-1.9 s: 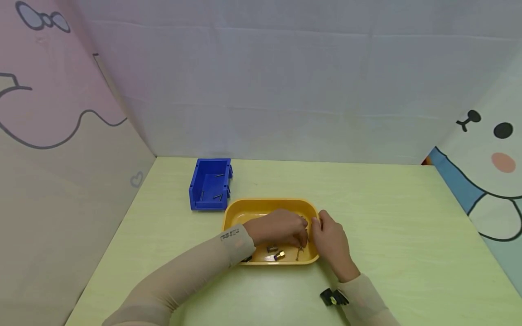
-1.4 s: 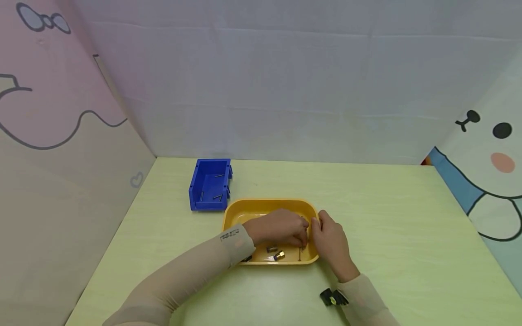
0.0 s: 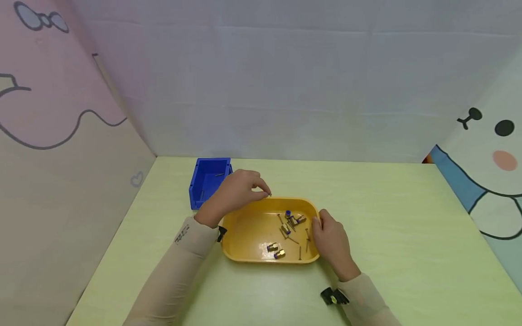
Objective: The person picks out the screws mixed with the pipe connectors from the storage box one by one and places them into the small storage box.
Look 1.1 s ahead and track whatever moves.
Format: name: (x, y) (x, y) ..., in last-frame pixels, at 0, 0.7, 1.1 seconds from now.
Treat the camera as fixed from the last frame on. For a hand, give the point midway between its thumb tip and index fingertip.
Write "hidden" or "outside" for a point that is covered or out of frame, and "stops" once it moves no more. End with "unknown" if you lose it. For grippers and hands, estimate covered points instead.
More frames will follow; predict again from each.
thin metal screw: (270, 197) (227, 176) hidden
left hand: (267, 196) (223, 175) unknown

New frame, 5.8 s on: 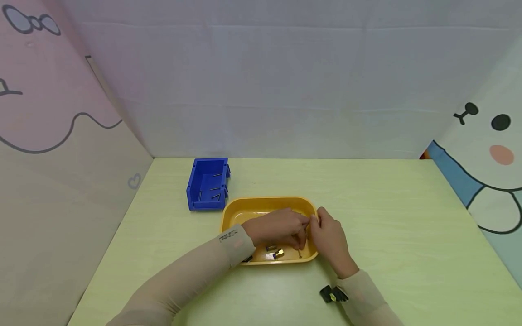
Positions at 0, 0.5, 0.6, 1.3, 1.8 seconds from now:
thin metal screw: (299, 253) (301, 253) (301, 253) (301, 228) (269, 183)
left hand: (300, 249) (299, 250) (299, 249) (295, 224) (264, 185)

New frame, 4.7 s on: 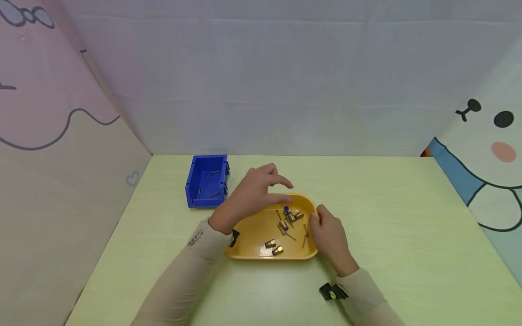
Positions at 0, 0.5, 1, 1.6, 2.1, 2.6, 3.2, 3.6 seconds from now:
thin metal screw: (306, 230) (306, 230) (306, 230) (306, 232) (300, 234) (302, 233) (289, 215) (270, 196)

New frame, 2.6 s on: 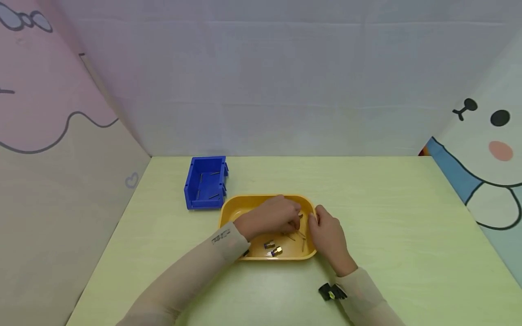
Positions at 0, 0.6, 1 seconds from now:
thin metal screw: (301, 234) (287, 216) (268, 196)
left hand: (296, 231) (282, 215) (264, 197)

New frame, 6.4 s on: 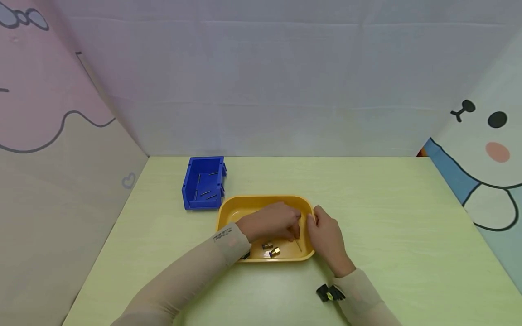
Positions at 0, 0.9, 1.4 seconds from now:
thin metal screw: (298, 244) (298, 242) (284, 211)
left hand: (295, 240) (295, 236) (280, 210)

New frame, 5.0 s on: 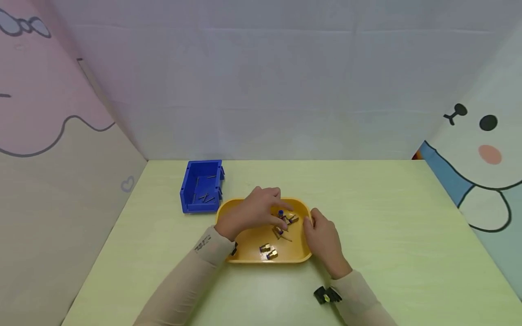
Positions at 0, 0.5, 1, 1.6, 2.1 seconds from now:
left hand: (289, 222) (285, 239) (284, 235) (285, 232) unknown

